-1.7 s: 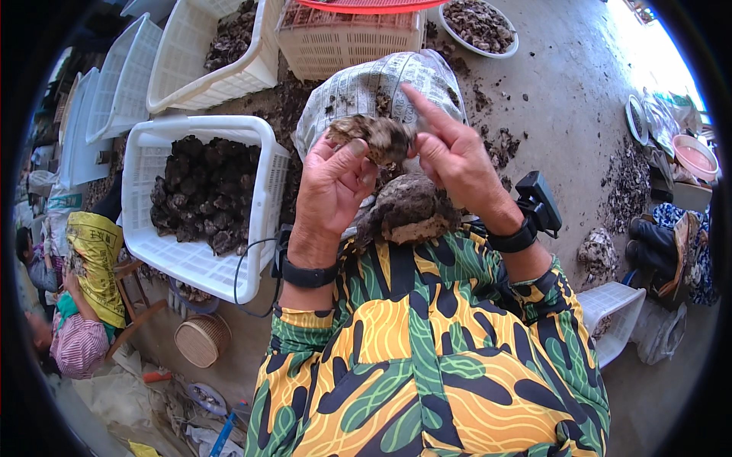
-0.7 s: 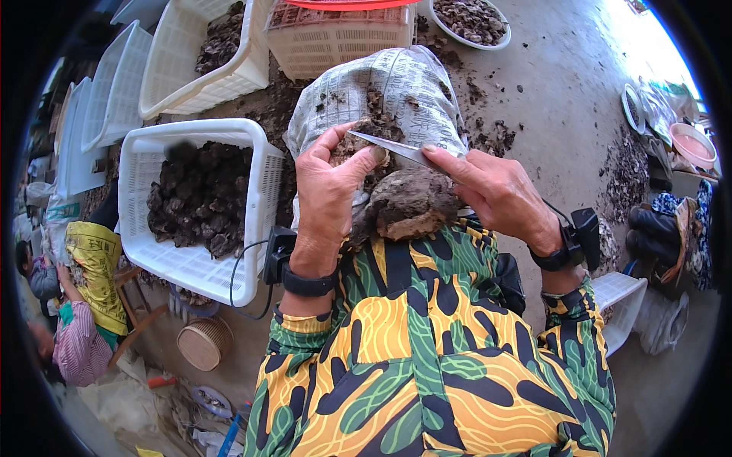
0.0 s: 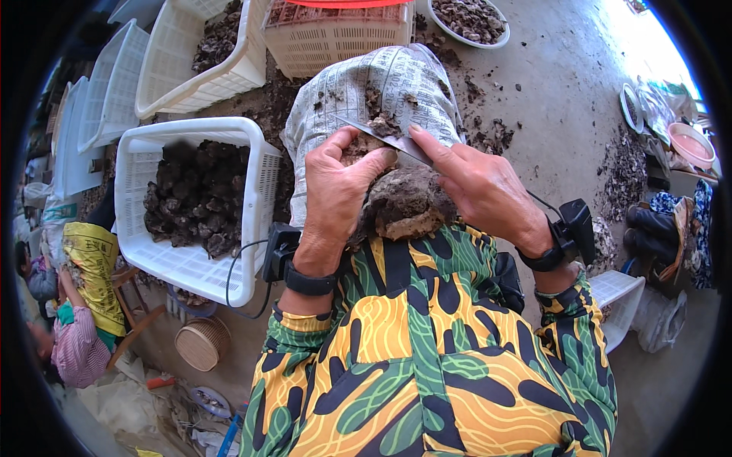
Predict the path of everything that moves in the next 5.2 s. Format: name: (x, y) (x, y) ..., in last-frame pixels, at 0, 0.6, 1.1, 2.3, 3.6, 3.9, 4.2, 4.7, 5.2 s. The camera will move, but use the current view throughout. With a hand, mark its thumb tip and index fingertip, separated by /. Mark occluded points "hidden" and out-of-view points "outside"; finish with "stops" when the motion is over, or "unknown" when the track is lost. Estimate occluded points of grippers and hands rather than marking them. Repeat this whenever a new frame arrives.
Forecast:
knife with pale handle: (407, 147) (439, 116) (443, 125) (456, 104) (450, 111) (450, 112) (472, 104) (436, 113) (436, 118)
tan and brown bark-like peel piece: (364, 151) (368, 144) (386, 145) (412, 146) (409, 152) (403, 149) (389, 142) (396, 141) (400, 144)
left hand: (391, 155)/(384, 138) (388, 152)/(376, 124) (384, 141)/(380, 120) (410, 168)/(402, 117) (406, 166)/(403, 149) (397, 165)/(394, 143) (384, 158)/(377, 129) (393, 169)/(412, 146) (399, 155)/(374, 112)
right hand: (446, 177)/(419, 131) (450, 154)/(436, 99) (433, 161)/(434, 94) (432, 129)/(446, 75) (426, 141)/(439, 70) (432, 143)/(441, 74) (442, 118)/(460, 72) (413, 128)/(426, 90) (419, 143)/(429, 68)

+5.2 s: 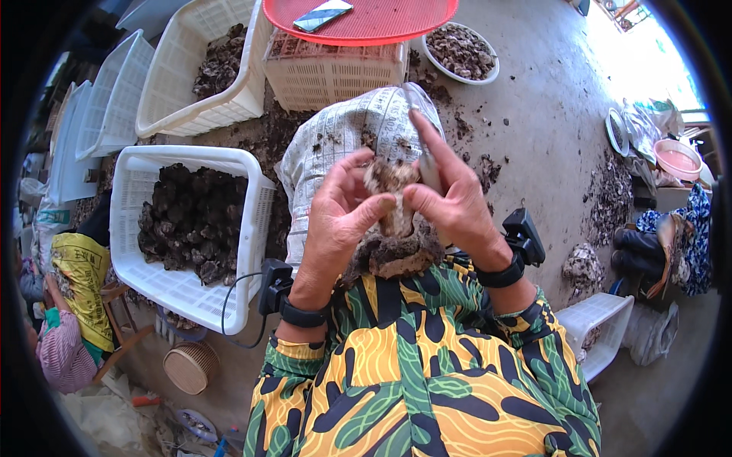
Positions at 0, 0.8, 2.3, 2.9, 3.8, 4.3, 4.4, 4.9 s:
knife with pale handle: (427, 162) (416, 161) (388, 209) (426, 204) (379, 216) (389, 207) (411, 218) (431, 158)
tan and brown bark-like peel piece: (392, 186) (382, 211) (370, 202) (363, 198) (372, 222) (358, 221) (362, 207) (387, 189)
left hand: (391, 197)/(369, 155) (388, 205)/(376, 186) (358, 202)/(352, 173) (347, 205)/(340, 171) (353, 215)/(352, 181) (335, 214)/(345, 180) (344, 211)/(341, 175) (387, 228)/(388, 197)
right hand: (410, 186)/(421, 113) (405, 195)/(409, 119) (421, 241)/(392, 187) (430, 224)/(412, 164) (417, 251)/(382, 197) (414, 246)/(386, 190) (419, 239)/(398, 178) (418, 169)/(413, 130)

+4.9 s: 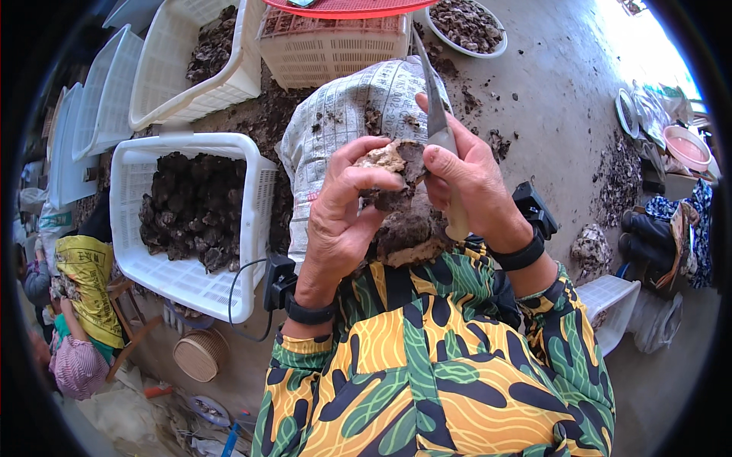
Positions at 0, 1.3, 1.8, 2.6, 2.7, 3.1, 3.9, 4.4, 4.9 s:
knife with pale handle: (440, 135) (411, 132) (410, 130) (408, 128) (409, 130) (417, 128) (430, 108) (429, 116) (414, 126)
tan and brown bark-like peel piece: (392, 169) (378, 178) (380, 177) (386, 178) (386, 179) (386, 174) (405, 157) (402, 162) (403, 176)
left hand: (393, 211)/(394, 179) (364, 181)/(369, 165) (388, 183)/(366, 173) (371, 170)/(373, 176) (371, 170)/(374, 176) (391, 176)/(372, 161) (397, 198)/(385, 205) (394, 179)/(386, 167) (377, 181)/(394, 177)
right hand: (426, 147)/(419, 105) (396, 158)/(390, 107) (393, 160)/(386, 103) (397, 155)/(388, 104) (398, 155)/(389, 105) (394, 149)/(404, 102) (417, 130)/(413, 90) (417, 132)/(411, 99) (413, 142)/(386, 110)

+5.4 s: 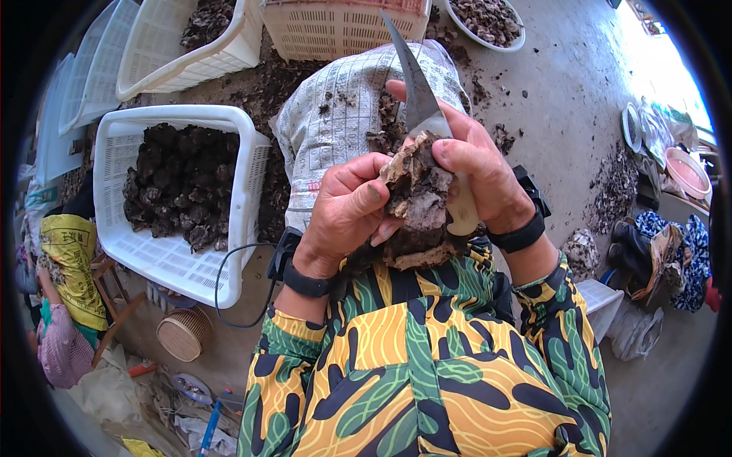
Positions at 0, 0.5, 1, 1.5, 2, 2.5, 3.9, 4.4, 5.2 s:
knife with pale handle: (429, 118) (423, 121) (443, 114) (396, 137) (400, 149) (421, 120) (397, 157) (386, 147) (362, 131)
tan and brown bark-like peel piece: (415, 183) (413, 198) (351, 137) (359, 130) (358, 145) (375, 149) (357, 133) stops
dark brown ragged peel fragment: hidden hidden (422, 165) (381, 159) stops
left hand: (376, 179)/(403, 174) (366, 185)/(402, 190) (315, 141)/(354, 130) (347, 142)/(369, 124) (368, 158)/(369, 127) (388, 163)/(381, 130) (358, 143)/(355, 120) (357, 143)/(353, 120) (360, 135)/(361, 119)
right hand: (435, 149)/(399, 98) (440, 156)/(392, 99) (433, 136)/(422, 87) (419, 168)/(399, 105) (420, 179)/(398, 120) (403, 151)/(412, 79) (437, 193)/(410, 145) (426, 187)/(397, 139) (403, 165)/(372, 112)

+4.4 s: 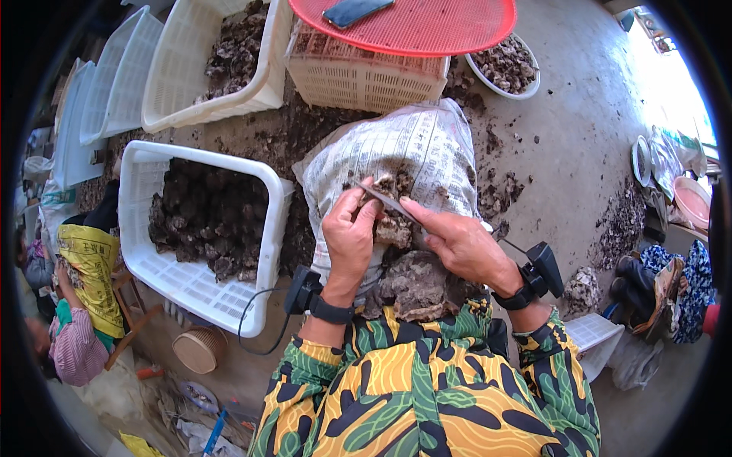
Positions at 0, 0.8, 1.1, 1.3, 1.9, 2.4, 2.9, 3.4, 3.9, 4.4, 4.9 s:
knife with pale handle: (400, 209) (380, 195) (376, 183) (385, 188) (388, 189) (426, 192) (440, 210) (439, 210) (436, 204) (452, 215) (453, 214)
tan and brown bark-like peel piece: (372, 197) (374, 196) (378, 192) (374, 192) (375, 190) (369, 190) (380, 194) (382, 194) (388, 193) stops
left hand: (375, 204)/(372, 182) (378, 198)/(379, 182) (379, 195)/(379, 180) (378, 192)/(376, 177) (387, 193)/(387, 176) (377, 186)/(378, 172) (385, 191)/(391, 180) (387, 192)/(391, 177) (397, 191)/(400, 181) stops
right hand: (434, 245)/(410, 203) (414, 225)/(389, 178) (407, 219)/(387, 176) (410, 223)/(387, 178) (413, 223)/(390, 178) (442, 211)/(419, 172) (460, 221)/(436, 187) (458, 223)/(433, 187) (455, 214)/(424, 180) (471, 226)/(440, 189) (471, 226)/(440, 188)

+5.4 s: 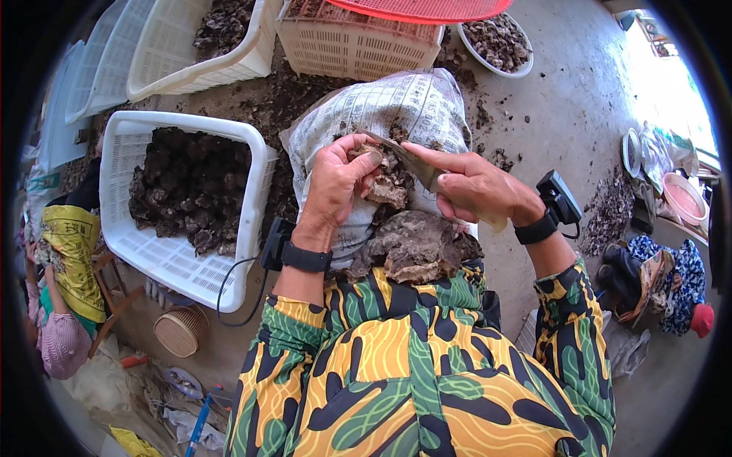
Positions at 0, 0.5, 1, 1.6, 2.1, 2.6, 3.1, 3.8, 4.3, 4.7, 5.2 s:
knife with pale handle: (427, 174) (439, 184) (417, 165) (425, 175) (410, 162) (418, 165) (397, 154) (410, 163) (401, 155) (401, 153) (398, 149)
left hand: (378, 155)/(377, 144) (382, 154)/(383, 147) (381, 149)/(380, 145) (382, 151)/(378, 138) (383, 151)/(382, 137) (382, 149)/(381, 135) (383, 151)/(383, 139) (373, 148)/(375, 135) (376, 150)/(378, 141) (376, 147)/(378, 142) (366, 145)/(372, 135)
right hand: (444, 185)/(410, 147) (459, 197)/(424, 159) (438, 182)/(400, 142) (467, 210)/(443, 175) (453, 198)/(426, 160) (458, 202)/(433, 163) (439, 188)/(410, 146) (450, 196)/(424, 157) (442, 188)/(414, 149) (429, 183)/(408, 137) (433, 184)/(410, 137)

